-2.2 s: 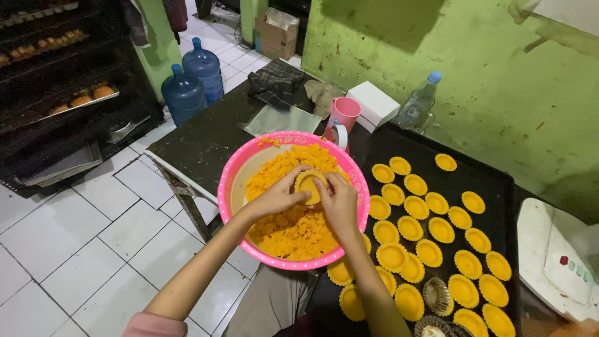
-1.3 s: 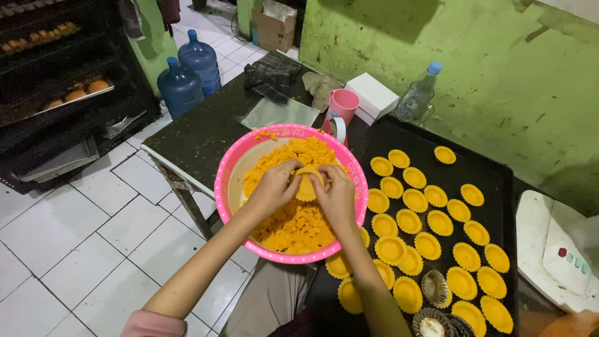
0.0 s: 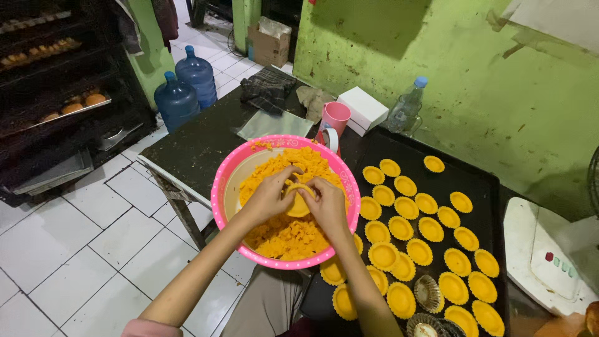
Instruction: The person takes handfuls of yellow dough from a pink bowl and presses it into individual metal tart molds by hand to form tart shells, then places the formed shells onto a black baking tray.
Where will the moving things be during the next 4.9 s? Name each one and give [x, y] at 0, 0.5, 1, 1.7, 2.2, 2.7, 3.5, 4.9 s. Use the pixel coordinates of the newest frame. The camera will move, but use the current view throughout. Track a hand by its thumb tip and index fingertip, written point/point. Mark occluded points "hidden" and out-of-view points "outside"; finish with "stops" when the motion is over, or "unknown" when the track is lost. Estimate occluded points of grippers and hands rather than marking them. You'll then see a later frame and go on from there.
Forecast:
fluted metal tart mold lined with yellow dough: [299, 200] [299, 198] [297, 200] [298, 200] [297, 202] [290, 194] [293, 216] [290, 196]
left hand: [293, 191]/[302, 170] [291, 188]/[295, 158] [292, 188]/[297, 153] [292, 189]/[298, 156] [301, 206]/[306, 169] [293, 190]/[298, 185] [297, 216]/[300, 212] [292, 175]/[298, 195]
right hand: [299, 190]/[304, 189] [302, 186]/[308, 184] [297, 191]/[304, 188] [298, 189]/[305, 188] [298, 192]/[303, 189] [295, 201]/[302, 172] [298, 195]/[294, 195] [301, 192]/[301, 184]

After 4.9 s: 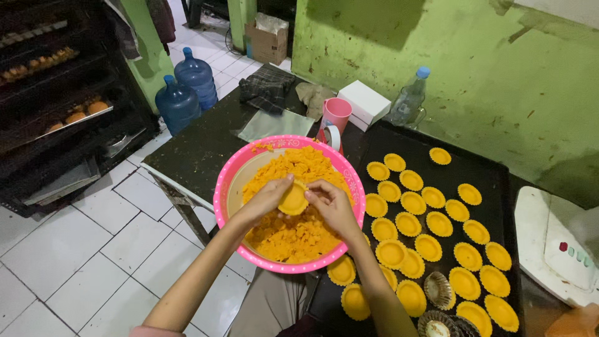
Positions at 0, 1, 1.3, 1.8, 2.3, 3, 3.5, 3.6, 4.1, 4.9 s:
fluted metal tart mold lined with yellow dough: [293, 198] [291, 208] [296, 204] [290, 207] [295, 206] [296, 199] [448, 178] [484, 206] [493, 227] [493, 227]
fluted metal tart mold: [438, 289] [438, 289] [438, 289] [438, 289] [438, 289] [438, 289] [438, 289] [438, 289] [442, 290] [274, 174]
left hand: [294, 176]/[302, 196] [298, 186]/[299, 200] [300, 180]/[308, 186] [299, 189]/[292, 198] [303, 178]/[300, 177] [298, 192]/[299, 173] [290, 176]/[299, 174] [292, 177]/[301, 176] [299, 185]/[306, 184] [259, 151]/[292, 160]
right hand: [304, 194]/[303, 185] [303, 198]/[302, 198] [322, 180]/[313, 196] [299, 203]/[302, 200] [312, 191]/[307, 185] [283, 224]/[290, 180] [430, 182]/[456, 159] [470, 208]/[499, 189] [436, 279]/[431, 270] [320, 189]/[328, 173]

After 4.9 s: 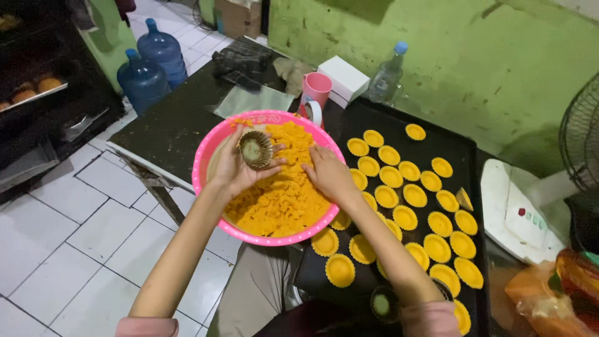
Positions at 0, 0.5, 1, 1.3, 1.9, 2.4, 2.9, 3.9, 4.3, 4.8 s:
fluted metal tart mold: [256, 150] [256, 153] [259, 155] [261, 155] [261, 156] [262, 157] [262, 157] [263, 160] [265, 165] [251, 151]
handful of yellow dough: hidden hidden hidden hidden hidden [310, 205] [300, 167] [317, 161] [277, 158] [255, 157]
left hand: [239, 125]/[274, 136] [251, 131]/[274, 138] [258, 133]/[278, 140] [260, 133]/[280, 141] [262, 137]/[280, 144] [261, 137]/[273, 140] [261, 136]/[270, 140] [265, 139]/[271, 143] [258, 131]/[268, 146] [257, 136]/[254, 134]
right hand: [303, 166]/[310, 150] [302, 136]/[310, 140] [303, 156]/[306, 146] [305, 163]/[311, 165] [302, 204]/[305, 200] [303, 219]/[297, 202] [298, 178]/[296, 156] [301, 164]/[301, 145] [275, 136]/[272, 162] [284, 162]/[282, 146]

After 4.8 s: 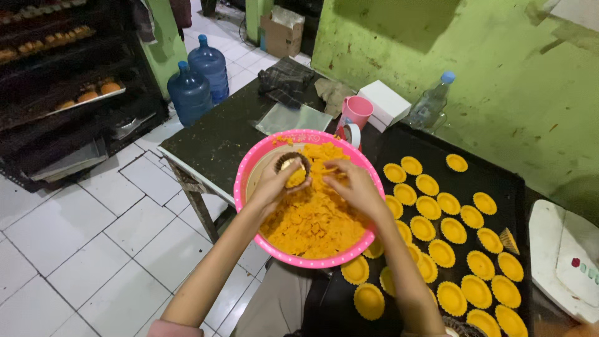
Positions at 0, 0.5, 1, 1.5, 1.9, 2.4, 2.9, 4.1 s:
fluted metal tart mold: [293, 170] [303, 171] [303, 175] [299, 172] [313, 178] [316, 180] [314, 182] [312, 187]
handful of yellow dough: [296, 177] [303, 174] [303, 176] [299, 171] [314, 176] [316, 178] [314, 182] [312, 187]
left hand: [301, 157]/[297, 154] [314, 175]/[307, 154] [302, 155]/[306, 158] [309, 164]/[316, 160] [310, 160]/[327, 162] [309, 172]/[312, 164] [309, 172]/[312, 165] [307, 178]/[311, 170]
right hand: [323, 184]/[323, 168] [339, 191]/[339, 180] [338, 177]/[340, 166] [309, 175]/[308, 165] [303, 187]/[311, 167] [309, 175]/[315, 164] [310, 177]/[312, 167] [313, 178]/[316, 175]

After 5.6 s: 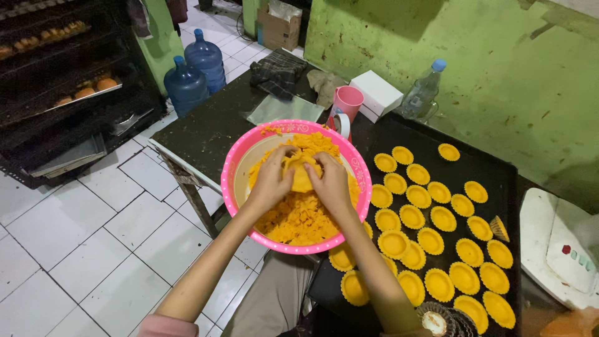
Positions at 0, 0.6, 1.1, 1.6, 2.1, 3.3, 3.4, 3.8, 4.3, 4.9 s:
fluted metal tart mold: [301, 175] [301, 180] [302, 182] [303, 179] [302, 180] [298, 201] [298, 192] [291, 182] stops
handful of yellow dough: [301, 175] [301, 180] [302, 182] [303, 179] [302, 180] [298, 201] [298, 192] [291, 182] stops
left hand: [292, 168]/[298, 147] [292, 169]/[303, 142] [294, 172]/[303, 144] [292, 172]/[297, 138] [290, 174]/[293, 143] [307, 199]/[304, 195] [310, 189]/[310, 185] [286, 164]/[297, 168] [296, 165]/[307, 166] [290, 165]/[298, 180]
right hand: [306, 163]/[311, 161] [297, 175]/[305, 163] [302, 168]/[310, 170] [304, 168]/[312, 168] [300, 171]/[306, 162] [303, 178]/[301, 173] [315, 167]/[309, 167] [290, 194]/[297, 164] [309, 168]/[308, 172] [301, 181]/[303, 172]

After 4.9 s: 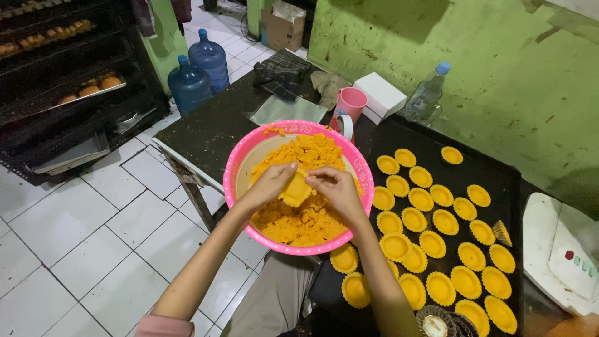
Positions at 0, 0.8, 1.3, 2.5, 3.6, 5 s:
left hand: [294, 166]/[302, 182] [300, 169]/[299, 180] [300, 167]/[299, 175] [306, 178]/[311, 169] [306, 187]/[312, 167] [301, 157]/[304, 161]
right hand: [304, 182]/[307, 173] [306, 183]/[307, 179] [293, 203]/[304, 177] [320, 170]/[317, 168] [319, 175]/[314, 173] [298, 184]/[302, 180]

